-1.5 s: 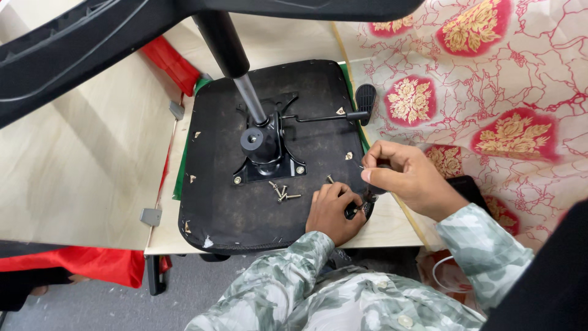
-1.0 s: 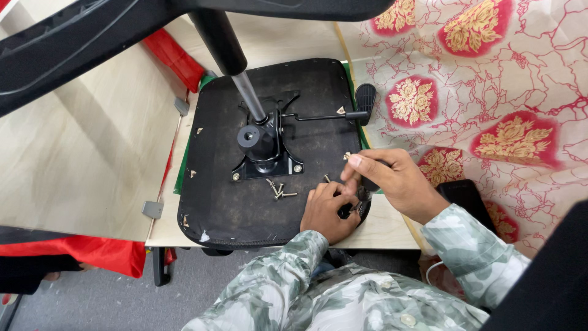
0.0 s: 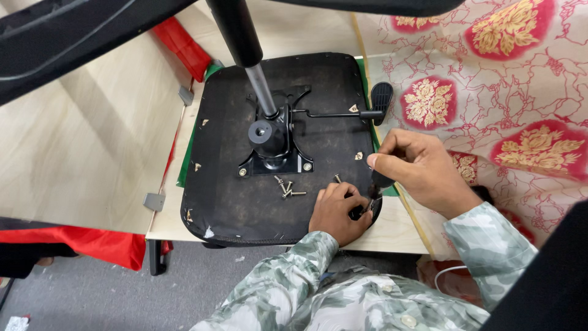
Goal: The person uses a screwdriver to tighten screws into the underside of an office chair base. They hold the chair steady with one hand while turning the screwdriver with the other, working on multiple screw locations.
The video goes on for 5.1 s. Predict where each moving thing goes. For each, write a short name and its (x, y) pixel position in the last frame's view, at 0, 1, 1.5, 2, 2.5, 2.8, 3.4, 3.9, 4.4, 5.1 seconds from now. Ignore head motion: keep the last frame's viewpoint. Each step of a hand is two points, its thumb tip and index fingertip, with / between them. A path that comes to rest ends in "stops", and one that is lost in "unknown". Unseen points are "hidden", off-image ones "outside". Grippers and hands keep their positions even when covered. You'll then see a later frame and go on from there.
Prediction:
black-handled screwdriver: (379, 181) (375, 176) (382, 182) (387, 179) (377, 181) (374, 184) (383, 187) (374, 186) (374, 192) (378, 193)
right hand: (373, 160)/(382, 167) (374, 154)/(356, 163) (366, 171)/(379, 174) (378, 152)/(363, 157) (383, 148)/(365, 163) (374, 165)/(362, 178) (369, 174)/(375, 178) (356, 165)/(358, 186) (362, 177)/(351, 183) (360, 183)/(368, 180)

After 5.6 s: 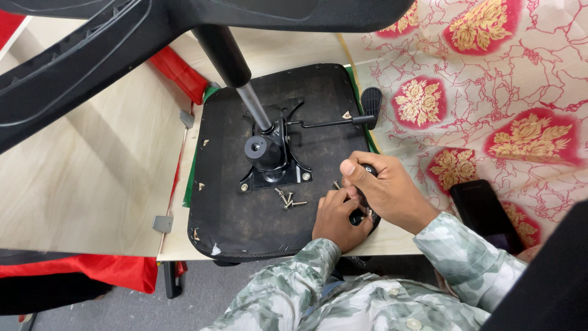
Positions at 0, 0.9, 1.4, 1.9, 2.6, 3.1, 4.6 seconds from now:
black-handled screwdriver: (366, 188) (366, 192) (353, 184) (355, 183) (358, 193) (353, 184) (350, 182)
left hand: (368, 221)/(362, 213) (362, 220)/(361, 213) (355, 216)/(355, 210) (357, 221)/(354, 215) (356, 219)/(357, 214) (357, 219)/(355, 213) (350, 214)/(354, 213)
right hand: (346, 165)/(352, 187) (362, 172)/(368, 176) (362, 140)/(353, 172) (357, 165)/(352, 171) (359, 157)/(348, 182) (369, 160)/(351, 169) (355, 165)/(345, 171)

